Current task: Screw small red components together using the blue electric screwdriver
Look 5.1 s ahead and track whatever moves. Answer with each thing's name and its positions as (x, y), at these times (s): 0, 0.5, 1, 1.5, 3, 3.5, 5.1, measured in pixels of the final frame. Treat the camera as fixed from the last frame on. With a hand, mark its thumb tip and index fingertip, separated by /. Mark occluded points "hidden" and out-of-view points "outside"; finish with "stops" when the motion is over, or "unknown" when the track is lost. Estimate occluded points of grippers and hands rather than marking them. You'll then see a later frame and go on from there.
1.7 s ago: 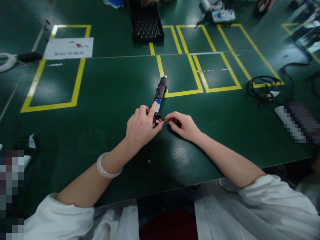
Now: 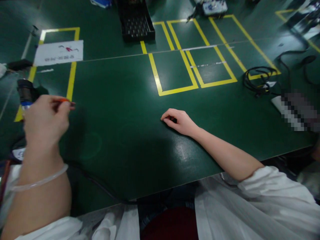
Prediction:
blue and black electric screwdriver: (26, 104) (26, 104) (26, 104) (26, 104) (26, 104) (26, 104) (56, 96)
small red component with metal tab: (67, 102) (160, 125) stops
left hand: (74, 104)/(72, 99) (161, 123)/(164, 113) (161, 124)/(161, 124) (162, 127)/(159, 122) (162, 127)/(158, 123) (162, 127)/(159, 123) (81, 107)/(59, 104)
right hand: (165, 121)/(162, 122) (160, 129)/(160, 124) (161, 127)/(162, 122) stops

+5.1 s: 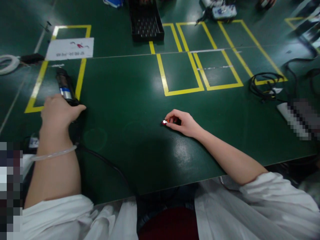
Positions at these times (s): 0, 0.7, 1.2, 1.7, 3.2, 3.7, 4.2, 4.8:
blue and black electric screwdriver: (65, 90) (156, 101) (160, 105) (163, 106) (61, 97) (50, 98) (36, 100) (36, 100)
small red component with metal tab: (165, 122) (167, 121) (165, 123) (163, 126) (69, 113) (76, 107) (82, 102) (163, 126)
left hand: (88, 103)/(67, 98) (156, 128)/(154, 105) (161, 131)/(157, 108) (162, 133)/(159, 110) (83, 109)/(66, 99) unknown
right hand: (166, 125)/(166, 122) (168, 125)/(169, 121) (166, 128)/(166, 124) (167, 128)/(166, 129) (169, 124)/(167, 125) (168, 124)/(167, 126) (168, 124)/(167, 126) (164, 133)/(163, 127)

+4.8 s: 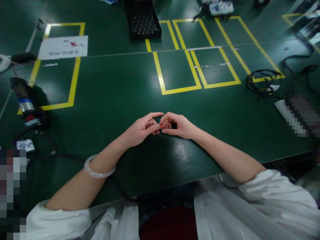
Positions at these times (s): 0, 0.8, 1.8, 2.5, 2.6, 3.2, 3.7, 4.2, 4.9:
blue and black electric screwdriver: (25, 101) (25, 101) (25, 101) (25, 101) (25, 101) (67, 96) (91, 93) (155, 97) (158, 101)
small red component with metal tab: (161, 126) (163, 125) (161, 125) (162, 123) (162, 123) (162, 122) (162, 122) (165, 119) (163, 121)
left hand: (162, 126)/(164, 116) (163, 128)/(160, 127) (162, 129)/(159, 124) (135, 117)/(134, 106) (107, 109)/(101, 96) unknown
right hand: (162, 133)/(161, 126) (163, 131)/(162, 126) (162, 130)/(162, 125) (164, 128)/(163, 123) (164, 128)/(163, 123) (163, 126)/(163, 122) (163, 124)/(163, 120) (167, 122)/(167, 119) (165, 124)/(165, 124)

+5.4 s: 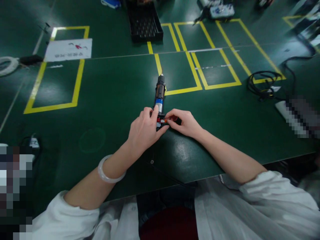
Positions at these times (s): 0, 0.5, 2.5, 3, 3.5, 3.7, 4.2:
blue and black electric screwdriver: (159, 102) (154, 103) (40, 100) stops
left hand: (165, 126)/(157, 106) (158, 123)/(153, 104) (58, 103)/(46, 104) (159, 117)/(161, 121) (163, 118)/(164, 120) (165, 122)/(164, 123) (166, 125)/(162, 121)

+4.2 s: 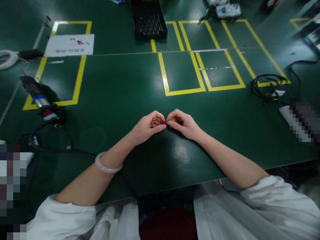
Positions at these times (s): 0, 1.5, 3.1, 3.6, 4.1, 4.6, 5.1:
blue and black electric screwdriver: (39, 97) (39, 97) hidden (93, 95) (161, 101) (164, 102) (164, 102)

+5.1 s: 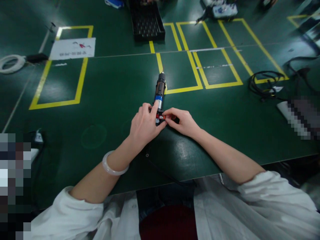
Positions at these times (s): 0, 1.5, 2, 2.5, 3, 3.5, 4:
blue and black electric screwdriver: (159, 98) hidden hidden (42, 103) stops

